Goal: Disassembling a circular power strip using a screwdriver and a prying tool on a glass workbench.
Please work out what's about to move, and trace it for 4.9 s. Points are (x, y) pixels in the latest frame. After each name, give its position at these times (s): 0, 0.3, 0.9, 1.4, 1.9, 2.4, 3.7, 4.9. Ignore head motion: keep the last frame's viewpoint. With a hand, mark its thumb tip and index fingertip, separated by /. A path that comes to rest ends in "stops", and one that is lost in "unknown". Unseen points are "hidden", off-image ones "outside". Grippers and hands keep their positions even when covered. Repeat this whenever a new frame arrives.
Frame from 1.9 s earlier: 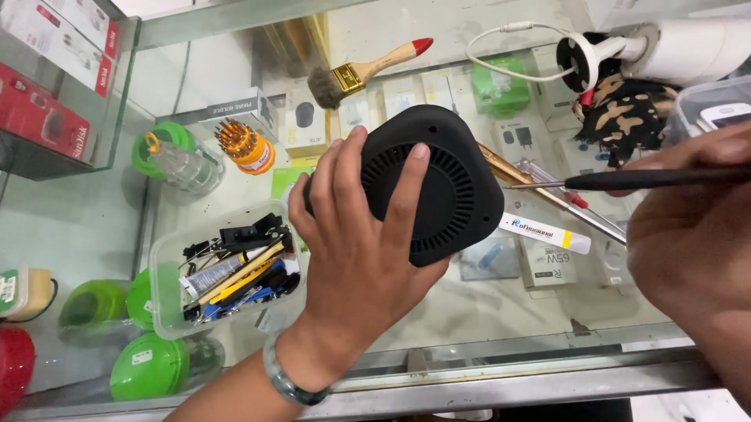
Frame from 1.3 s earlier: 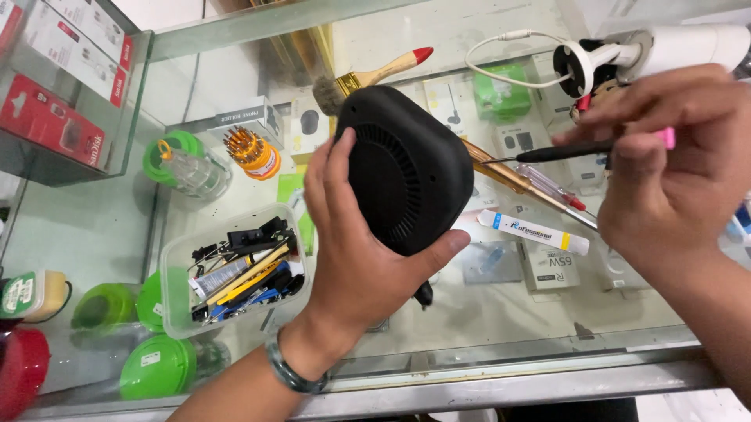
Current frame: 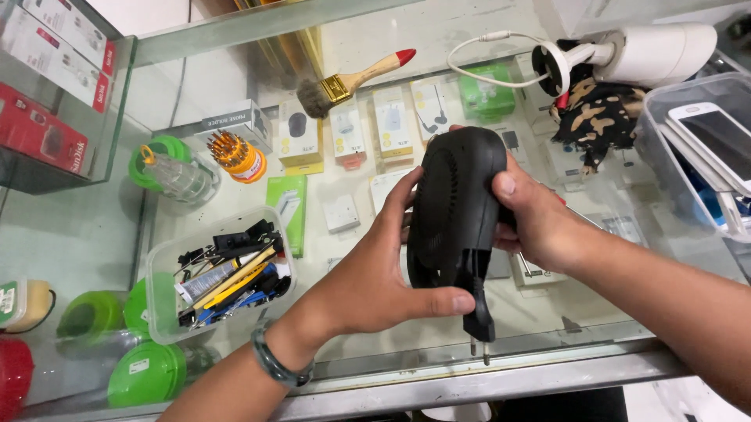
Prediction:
black round power strip reel: (458, 213) (436, 196) (442, 201) (419, 170) (408, 232) (410, 225) (417, 223) (426, 226)
black screwdriver with pink cap: (508, 218) (489, 213) (490, 217) (518, 182) (506, 207) (530, 167) (583, 206) (542, 216)
left hand: (467, 299)/(425, 167) (451, 257)/(411, 166) (456, 267)/(419, 169) (459, 272)/(383, 146) (379, 196)/(376, 164) (393, 217)/(374, 159) (394, 207)/(390, 154) (403, 214)/(398, 157)
right hand: (501, 178)/(449, 138) (470, 234)/(431, 152) (467, 239)/(430, 160) (483, 186)/(465, 149) (477, 219)/(445, 158) (493, 162)/(478, 131) (587, 215)/(590, 214) (529, 214)/(547, 206)

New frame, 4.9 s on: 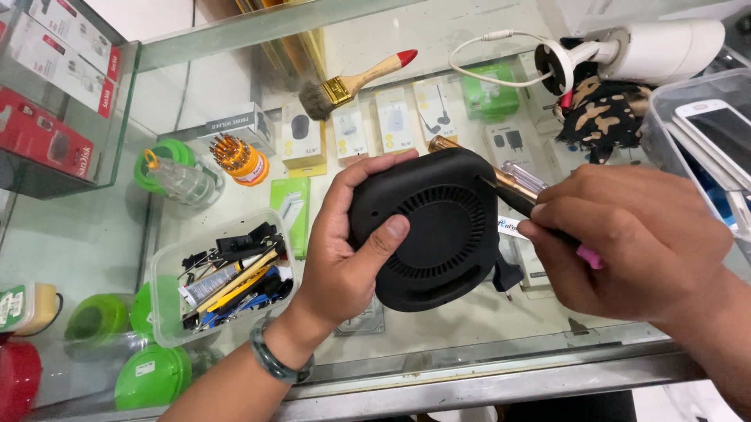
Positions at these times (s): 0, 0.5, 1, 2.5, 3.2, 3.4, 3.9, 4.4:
black round power strip reel: (425, 230) (433, 282) (436, 292) (432, 295) (434, 295) (434, 294) (436, 291) (438, 298)
black screwdriver with pink cap: (542, 219) (493, 195) (463, 215) hidden hidden hidden hidden hidden
left hand: (402, 218)/(396, 161) (410, 227)/(416, 206) (422, 227)/(445, 198) (450, 203)/(461, 198) (451, 204)/(468, 201) (462, 208)/(442, 202) (449, 200)/(465, 188) (461, 212)/(471, 204)
right hand: (528, 217)/(547, 209) (479, 204)/(472, 166) (456, 221)/(434, 184) (442, 208)/(403, 176) (450, 202)/(407, 175) (441, 211)/(403, 182) (452, 190)/(411, 168) (441, 194)/(401, 170)

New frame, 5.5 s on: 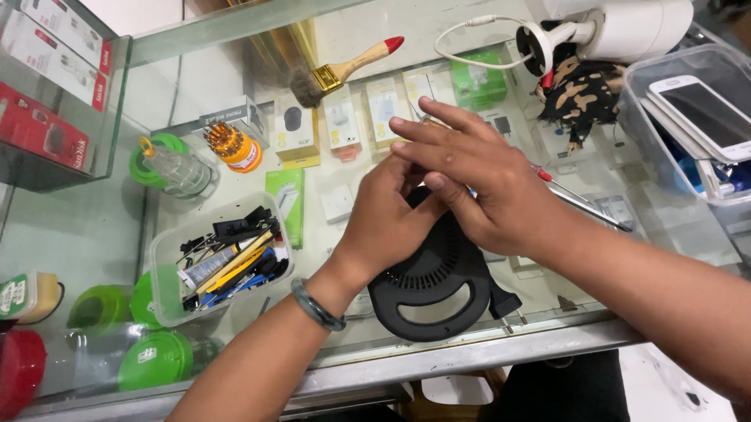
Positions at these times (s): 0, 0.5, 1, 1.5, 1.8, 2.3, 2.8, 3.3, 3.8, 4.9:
black round power strip reel: (431, 267) (429, 269) (432, 273) (433, 274) (430, 273) (425, 274) (428, 277) (427, 274) (426, 278) (426, 282)
black screwdriver with pink cap: hidden hidden hidden (426, 180) (428, 178) (432, 174) (436, 173) (439, 172) (443, 171) (432, 190)
left hand: (450, 181)/(443, 160) (446, 179)/(432, 171) (439, 188)/(463, 180) (444, 184)/(439, 199) (436, 183)/(444, 198) (448, 180)/(450, 166) (447, 195)/(431, 188) (441, 186)/(447, 172) (435, 184)/(456, 179) (446, 195)/(433, 194)
right hand: (431, 176)/(397, 147) (440, 163)/(407, 134) (437, 184)/(404, 139) (430, 180)/(404, 157) (442, 171)/(412, 154) (432, 176)/(411, 159) (425, 187)/(400, 169) (440, 170)/(417, 155) (443, 170)/(418, 149) (432, 196)/(405, 172)

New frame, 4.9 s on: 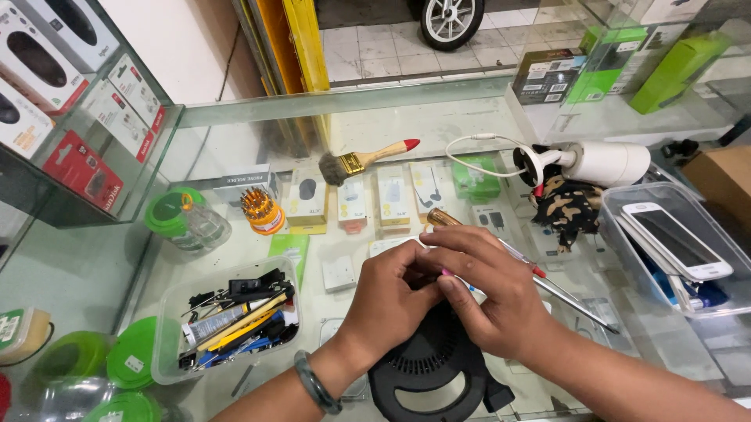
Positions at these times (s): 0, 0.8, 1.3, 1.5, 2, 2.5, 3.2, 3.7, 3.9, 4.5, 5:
black round power strip reel: (427, 361) (426, 356) (400, 360) (392, 360) (395, 363) (397, 362) (401, 364) (410, 355) (412, 355) (398, 308) (390, 302)
black screwdriver with pink cap: (441, 273) (439, 269) (446, 272) (446, 281) (439, 278) (446, 278) (445, 287) (453, 274) (447, 277) (530, 282) (484, 295)
left hand: (451, 279)/(439, 276) (449, 277)/(451, 271) (442, 288)/(454, 279) (436, 289)/(453, 282) (450, 295)/(432, 278) (438, 288)/(456, 282) (447, 294)/(453, 299) (458, 344)/(400, 261) (461, 345)/(412, 289) (462, 308)/(383, 252) (439, 281)/(376, 239)
right hand: (445, 279)/(421, 255) (442, 273)/(421, 253) (448, 271)/(430, 251) (448, 281)/(429, 261) (442, 283)/(418, 261) (444, 282)/(424, 259) (447, 293)/(422, 269) (444, 282)/(445, 264) (440, 285)/(443, 278) (546, 298)/(559, 280) (489, 301)/(486, 293)

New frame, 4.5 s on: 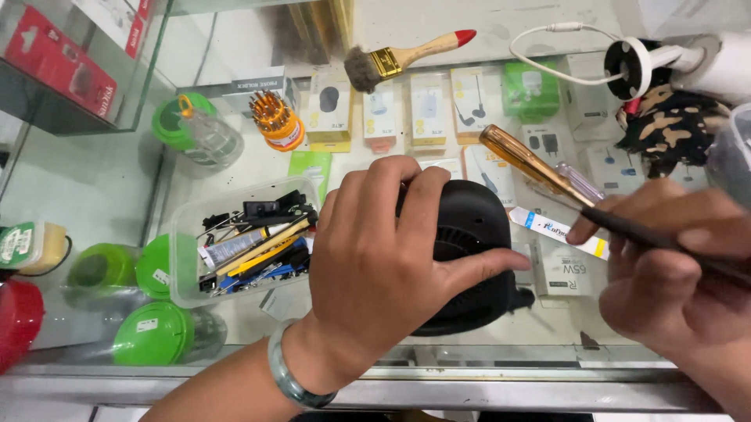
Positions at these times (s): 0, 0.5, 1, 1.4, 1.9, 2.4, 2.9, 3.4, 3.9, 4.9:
black round power strip reel: (448, 256) (438, 248) (439, 196) (441, 145) (478, 178) (499, 202) (499, 170) (465, 134) (502, 166) (464, 161)
black screwdriver with pink cap: (640, 234) (551, 240) (594, 175) (602, 141) (591, 147) (633, 148) (617, 160) (617, 139) (623, 144) (592, 154)
left hand: (533, 261)/(434, 183) (505, 225)/(424, 164) (456, 183)/(402, 137) (349, 113)/(363, 124) (462, 182)/(408, 95) (497, 213)/(435, 177) (471, 201)/(437, 165) (414, 151)/(418, 129) (466, 193)/(452, 159) (450, 182)/(435, 135)
right hand: (664, 260)/(688, 236) (557, 248)/(553, 238) (607, 192)/(609, 138) (575, 150)/(564, 154) (592, 161)/(545, 177) (614, 142)/(572, 143) (580, 176)/(570, 146) (609, 157)/(617, 123) (636, 158)/(629, 134) (609, 166)/(613, 180)

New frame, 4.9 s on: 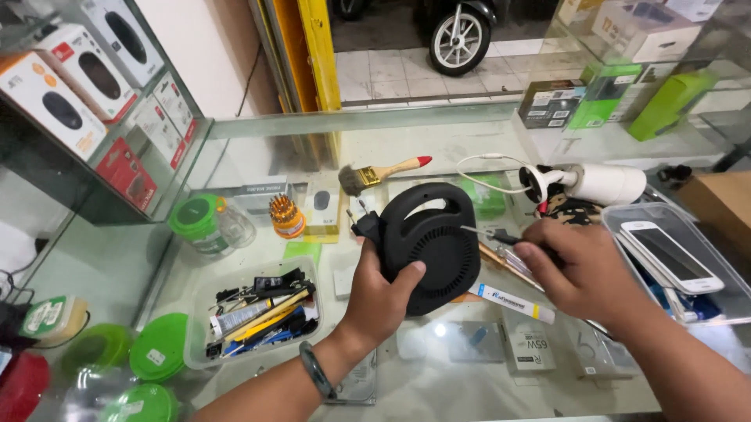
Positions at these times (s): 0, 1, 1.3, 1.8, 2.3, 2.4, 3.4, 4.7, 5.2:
black round power strip reel: (428, 246) (412, 220) (398, 218) (400, 225) (410, 232) (415, 232) (426, 280) (415, 309) (420, 315)
black screwdriver with pink cap: (512, 240) (467, 307) (535, 259) (504, 267) (500, 270) (499, 270) (500, 299) hidden hidden
left hand: (419, 261)/(407, 228) (395, 250)/(373, 213) (374, 246)/(358, 206) (376, 248)/(356, 211) (389, 261)/(368, 217) (398, 267)/(377, 221) (408, 267)/(391, 271) (472, 347)/(460, 338) (463, 333)/(465, 340)
right hand: (522, 248)/(529, 258) (473, 316)/(486, 316) (530, 261)/(539, 254) (510, 275)/(516, 269) (507, 279)/(530, 299) (507, 282)/(533, 302) (488, 292)/(486, 267) (468, 335)/(474, 328) (466, 329)/(454, 287)

